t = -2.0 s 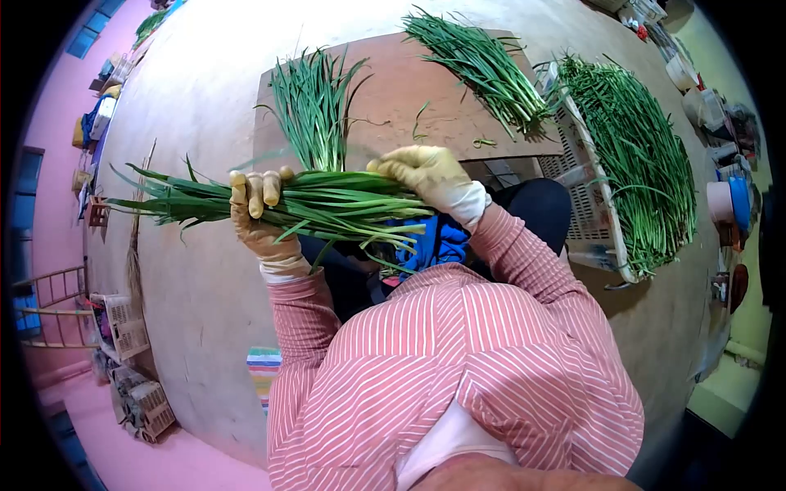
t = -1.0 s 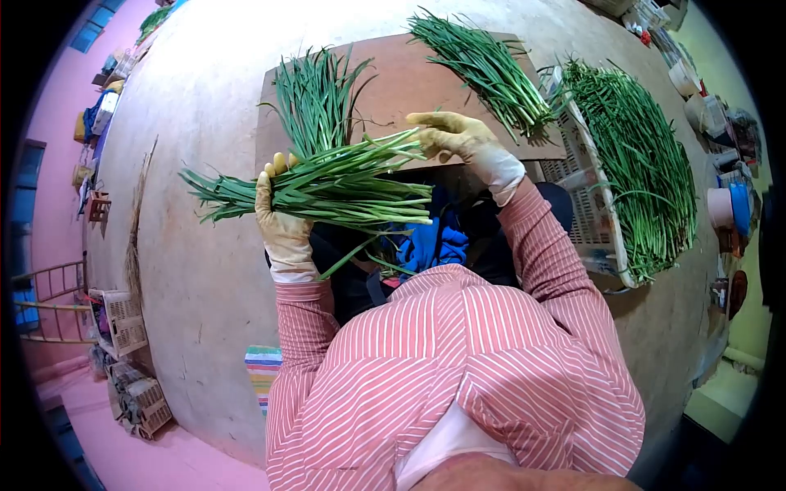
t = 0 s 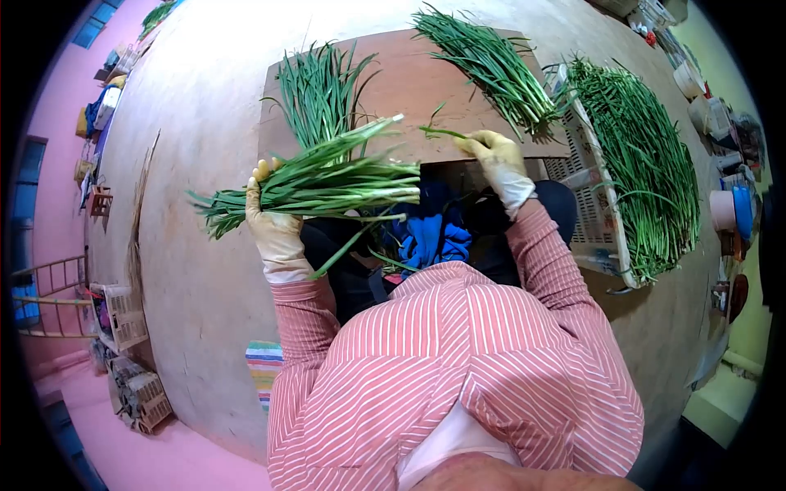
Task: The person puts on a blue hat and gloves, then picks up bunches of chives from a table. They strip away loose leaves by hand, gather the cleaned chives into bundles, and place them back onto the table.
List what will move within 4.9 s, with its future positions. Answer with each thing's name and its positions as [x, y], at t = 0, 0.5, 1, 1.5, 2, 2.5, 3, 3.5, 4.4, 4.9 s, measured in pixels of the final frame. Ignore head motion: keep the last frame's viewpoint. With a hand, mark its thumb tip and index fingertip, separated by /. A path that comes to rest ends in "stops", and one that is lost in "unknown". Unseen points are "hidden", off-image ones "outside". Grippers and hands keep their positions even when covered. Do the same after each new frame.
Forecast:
bunch of green chives: [309, 184] [311, 184] [319, 184] [323, 183] [321, 181] [316, 171] [300, 180] [286, 179] [308, 181] [313, 178]
left hand: [251, 182]/[258, 165] [259, 179]/[269, 161] [267, 176]/[276, 163] [273, 173]/[282, 160] [267, 174]/[277, 160] [260, 175]/[271, 159] [262, 178]/[267, 170] [233, 197]/[239, 181] [244, 188]/[254, 168] [250, 179]/[261, 163]
right hand: [461, 142]/[464, 141] [401, 192]/[393, 176] [401, 193]/[387, 180] [427, 161]/[406, 167] [426, 160]/[414, 163] [398, 187]/[389, 183] [417, 186]/[406, 182] [462, 178]/[459, 175] [425, 160]/[424, 135] [469, 130]/[466, 138]

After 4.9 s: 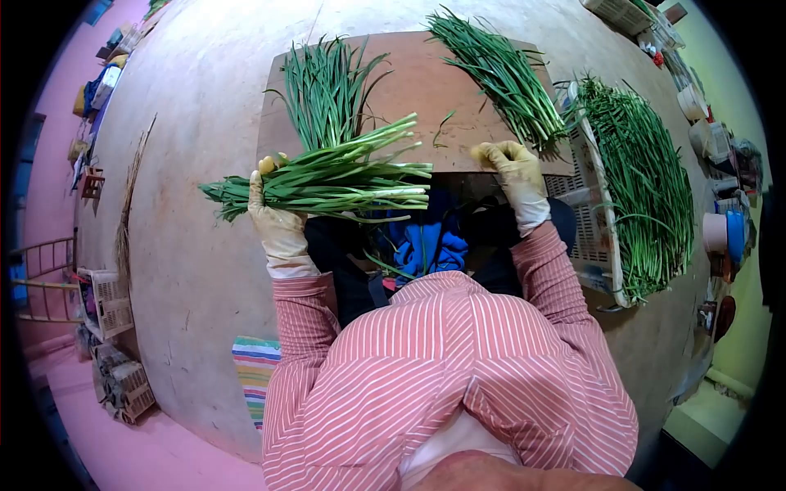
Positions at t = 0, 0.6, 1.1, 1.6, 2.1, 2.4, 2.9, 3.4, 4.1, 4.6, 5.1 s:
bunch of green chives: [319, 180] [343, 134] [393, 82] [515, 66] [553, 82] [576, 90] [463, 71] [406, 106] [412, 114] [412, 105] [419, 110]
left hand: [252, 178]/[266, 161] [320, 98]/[343, 92] [377, 23]/[411, 24] [416, 136]/[399, 108] [445, 115]/[436, 95] [488, 141]/[479, 113] [454, 122]/[469, 128] [418, 140]/[438, 142] [429, 162]/[443, 159] [424, 150]/[439, 149] [442, 159]/[453, 160]
right hand: [484, 146]/[479, 152] [405, 245]/[382, 199] [410, 201]/[385, 192] [500, 115]/[486, 112] [533, 116]/[519, 108] [550, 116]/[535, 105] [464, 140]/[483, 129] [460, 139]/[453, 145] [443, 146]/[449, 157] [441, 162]/[455, 164] [440, 128]/[450, 121]

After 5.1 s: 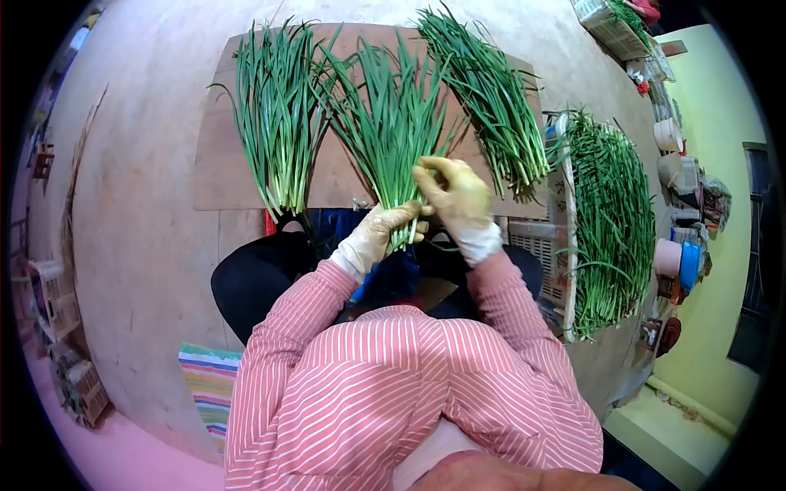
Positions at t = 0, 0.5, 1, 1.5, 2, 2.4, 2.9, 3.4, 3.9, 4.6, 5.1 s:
left hand: [411, 205]/[423, 203] [381, 180]/[418, 192] [393, 193]/[410, 194] [382, 182]/[417, 180] [380, 182]/[418, 188] [389, 185]/[417, 194] [390, 188]/[402, 192] [384, 185]/[414, 185] [383, 184]/[412, 185] [380, 184]/[404, 190] [391, 186]/[414, 185]
right hand: [418, 175]/[430, 164] [413, 205]/[410, 196] [499, 230]/[491, 229] [414, 207]/[428, 206] [408, 211]/[409, 190] [385, 230]/[395, 211] [391, 229]/[391, 215] [531, 224]/[530, 217] [436, 211]/[438, 203] [397, 193]/[397, 196] [449, 242]/[449, 232]

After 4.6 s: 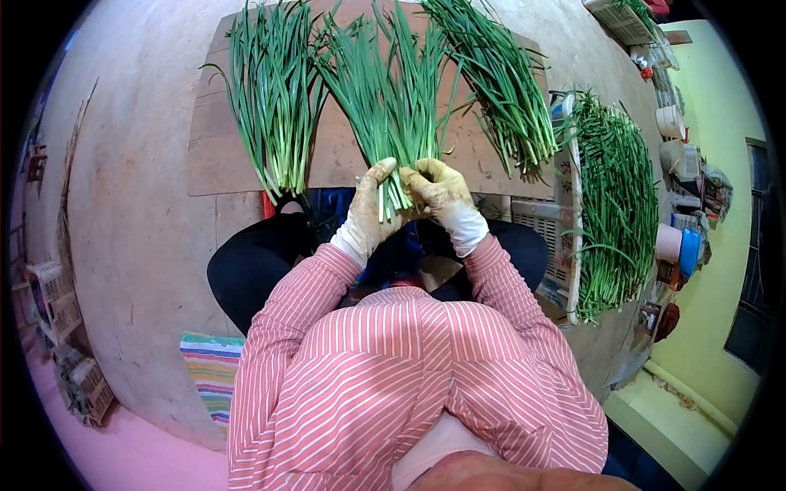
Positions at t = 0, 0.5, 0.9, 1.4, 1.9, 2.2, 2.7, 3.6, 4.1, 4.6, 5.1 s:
bunch of green chives: [391, 108] [390, 110] [395, 111] [393, 109] [391, 109] [388, 107] [387, 104] [397, 105] [403, 98] [399, 98] [395, 98]
left hand: [385, 162]/[410, 169] [396, 165]/[420, 163] [397, 163]/[428, 158] [401, 170]/[416, 167] [392, 160]/[418, 157] [392, 162]/[414, 161] [389, 162]/[398, 164] [390, 167]/[406, 169] [391, 163]/[401, 164] [390, 163]/[405, 166] [406, 173]/[424, 171]
right hand: [404, 172]/[403, 174] [462, 224]/[461, 214] [503, 208]/[511, 187] [412, 204]/[413, 197] [517, 216]/[522, 202] [449, 193]/[448, 179] [406, 188]/[408, 168] [409, 185]/[415, 184] [410, 183]/[419, 159] [411, 169]/[410, 170] [385, 221]/[384, 208]

